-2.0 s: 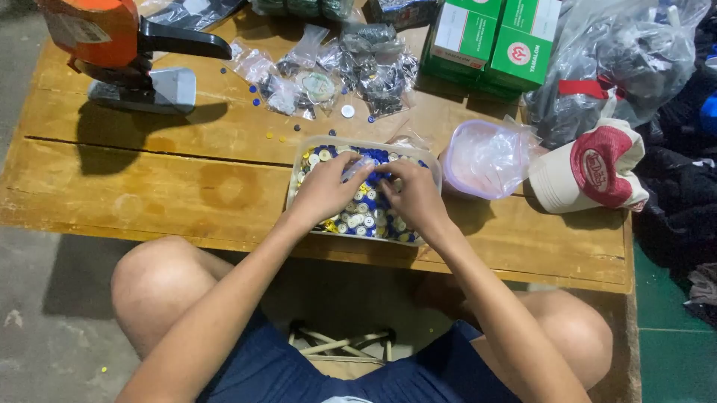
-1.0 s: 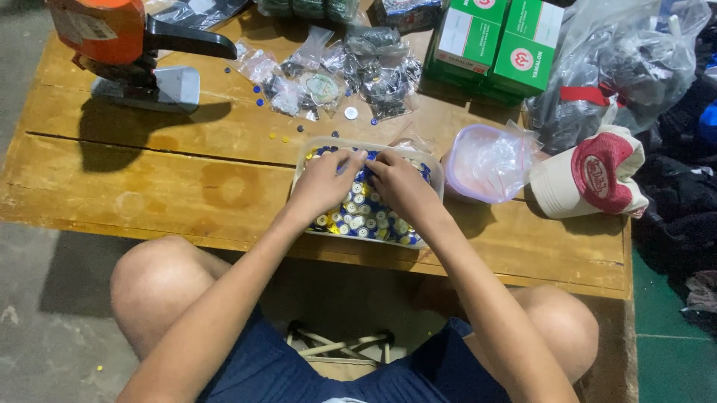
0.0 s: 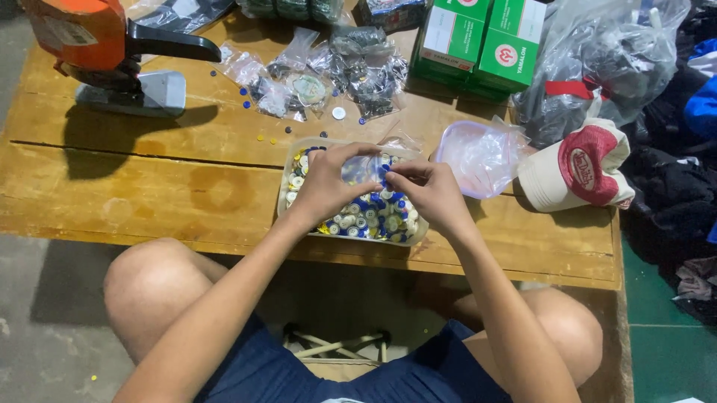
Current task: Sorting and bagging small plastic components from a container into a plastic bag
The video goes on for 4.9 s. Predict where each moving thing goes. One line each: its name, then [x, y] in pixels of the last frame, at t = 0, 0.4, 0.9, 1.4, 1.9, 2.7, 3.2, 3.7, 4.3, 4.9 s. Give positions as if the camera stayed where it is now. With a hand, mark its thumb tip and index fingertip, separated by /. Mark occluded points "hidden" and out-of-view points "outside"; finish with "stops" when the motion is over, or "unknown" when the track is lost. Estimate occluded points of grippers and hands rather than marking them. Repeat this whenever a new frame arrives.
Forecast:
small clear plastic bag: [361, 169] [365, 179] [368, 178] [370, 173] [369, 177] [373, 172] [368, 163] [376, 169] [334, 153] [352, 163]
left hand: [383, 188]/[382, 149] [378, 197]/[382, 161] [387, 190]/[386, 157] [386, 166]/[388, 157] [377, 155]/[390, 173] [383, 155]/[390, 177] [375, 174]/[376, 149] [382, 190]/[386, 147] [340, 123]/[343, 117] [359, 178]/[358, 154]
right hand: [386, 177]/[384, 166] [385, 179]/[382, 166] [384, 175]/[382, 161] [388, 172]/[386, 153] [379, 176]/[376, 166] [391, 171]/[385, 163] [398, 160]/[397, 155] [379, 168]/[377, 161] [379, 194]/[371, 184] [382, 188]/[373, 163]

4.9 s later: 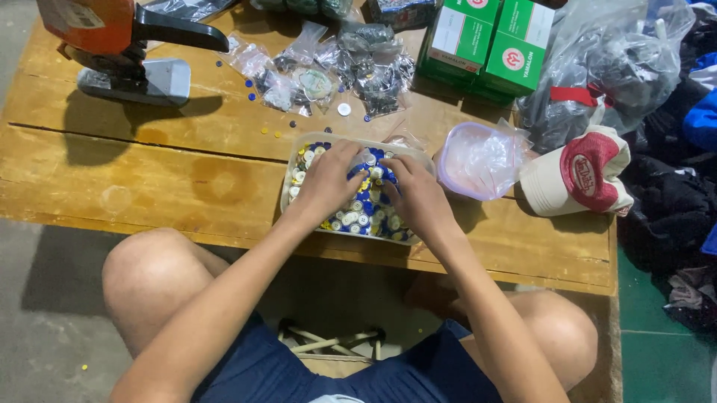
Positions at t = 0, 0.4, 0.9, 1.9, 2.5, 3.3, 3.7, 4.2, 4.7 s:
small clear plastic bag: [358, 160] [359, 158] [345, 143] [353, 154] [358, 162] [356, 158] [357, 158] [362, 163] [381, 147]
second bunch of blue plastic buttons: hidden hidden hidden [372, 158] [380, 167] [380, 165] [380, 165] [390, 172] [403, 159]
left hand: [365, 175]/[364, 151] [360, 169]/[363, 155] [357, 150]/[353, 146] [366, 167]/[362, 159] [380, 173]/[377, 162] [379, 168]/[375, 158] [380, 169]/[377, 158] [385, 170]/[387, 162] [383, 145]/[385, 142]
right hand: [387, 186]/[380, 160] [378, 174]/[375, 161] [376, 165]/[369, 154] [370, 164]/[371, 150] [383, 175]/[381, 157] [389, 175]/[379, 154] [394, 175]/[380, 155] [393, 179]/[381, 152] [410, 170]/[400, 143]

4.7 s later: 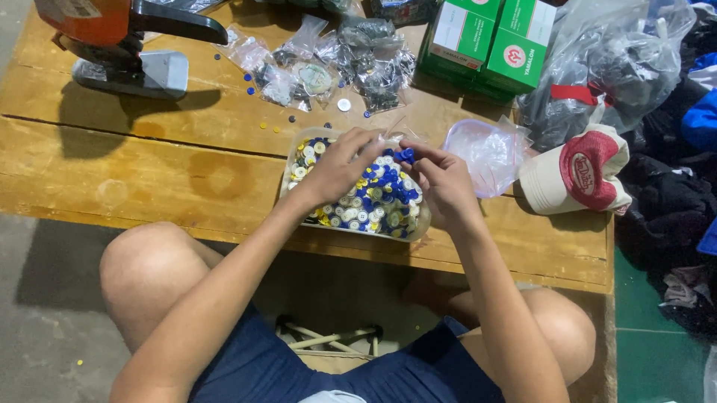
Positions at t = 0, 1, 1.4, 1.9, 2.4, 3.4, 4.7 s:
small clear plastic bag: [383, 143] [383, 154] [385, 151] [360, 148] [362, 163] stops
second bunch of blue plastic buttons: [404, 156] [399, 159] [393, 161] [386, 163] [380, 164] [377, 158] [378, 158]
left hand: [385, 141]/[387, 138] [397, 178]/[389, 144] [397, 166]/[388, 149] [377, 145]/[371, 142] [376, 172]/[377, 155] [380, 178]/[379, 154] [385, 176]/[386, 151]
right hand: [412, 166]/[403, 139] [403, 162]/[401, 138] [402, 153]/[403, 144] [387, 185]/[388, 173] [375, 168]/[375, 159] [382, 169]/[374, 157] [380, 169]/[378, 163]

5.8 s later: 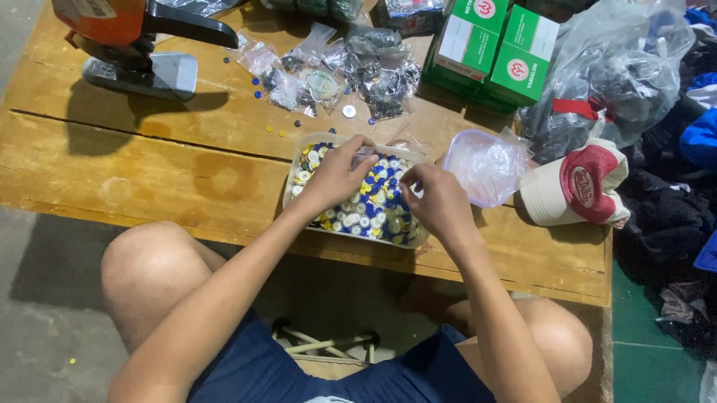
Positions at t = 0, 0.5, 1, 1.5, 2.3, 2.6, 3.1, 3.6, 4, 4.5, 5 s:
small clear plastic bag: [363, 156] [361, 156] [362, 171] [363, 171] [365, 173] [353, 151] [365, 165] [363, 167] [362, 166] stops
left hand: [377, 161]/[381, 151] [379, 163]/[371, 166] [368, 181]/[369, 165] [365, 181]/[367, 165] [363, 177]/[365, 170] [352, 162]/[361, 155] [364, 171]/[368, 164] [369, 173]/[372, 163] [350, 169]/[357, 164] [365, 177]/[366, 165] [367, 168]/[369, 158]
right hand: [401, 188]/[402, 183] [391, 197]/[384, 181] [383, 193]/[375, 183] [382, 183]/[374, 172] [384, 192]/[379, 175] [386, 184]/[384, 177] [380, 177]/[377, 168] [383, 170]/[381, 166] [380, 170]/[374, 161] [375, 178]/[368, 170] [387, 166]/[385, 161]

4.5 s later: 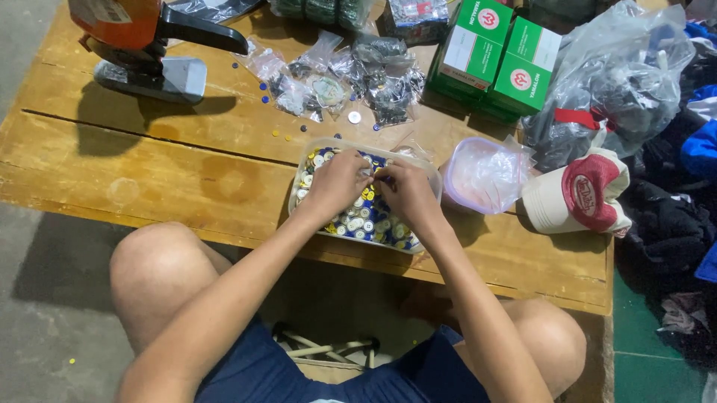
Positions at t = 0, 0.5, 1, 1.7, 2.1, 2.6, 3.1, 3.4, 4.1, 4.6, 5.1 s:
small clear plastic bag: [365, 171] [364, 168] [372, 173] [376, 176] [380, 176] [391, 166] [394, 164] [364, 150] [363, 172] [365, 164] [361, 163]
left hand: [369, 182]/[371, 170] [373, 173]/[374, 164] [391, 189]/[393, 172] [397, 193]/[395, 166] [396, 196]/[400, 165] [397, 187]/[405, 154] [395, 191]/[392, 158] [375, 163]/[363, 146] [367, 186]/[356, 172] [370, 179]/[363, 157] [366, 172]/[359, 158]
right hand: [379, 183]/[373, 175] [392, 171]/[390, 167] [389, 165]/[387, 155] [389, 182]/[383, 171] [388, 187]/[379, 167] [403, 169]/[407, 158] [398, 169]/[412, 153] [390, 195]/[389, 184] [386, 217]/[377, 203] [392, 196]/[387, 186] [384, 202]/[375, 191]

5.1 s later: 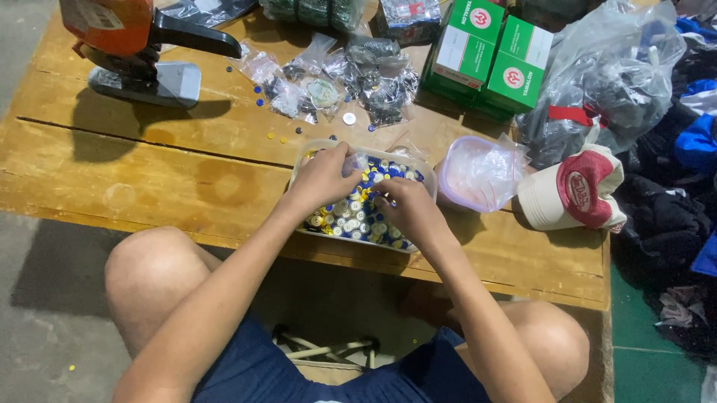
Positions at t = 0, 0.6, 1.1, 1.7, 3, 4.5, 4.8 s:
small clear plastic bag: [355, 163] [359, 179] [362, 179] [365, 182] [363, 164] [373, 178] [377, 175]
fourth bunch of blue plastic buttons: hidden hidden hidden hidden [382, 168] [394, 176] [398, 172]
left hand: [360, 173]/[353, 159] [354, 189]/[354, 177] [359, 190]/[362, 171] [362, 193]/[368, 178] [383, 172]/[383, 160] [369, 178]/[384, 167] [385, 183]/[395, 162]
right hand: [378, 202]/[370, 192] [376, 203]/[372, 198] [380, 193]/[381, 179] [383, 195]/[376, 186] [385, 171]/[388, 165] [394, 171]/[387, 174] [399, 186]/[389, 173]

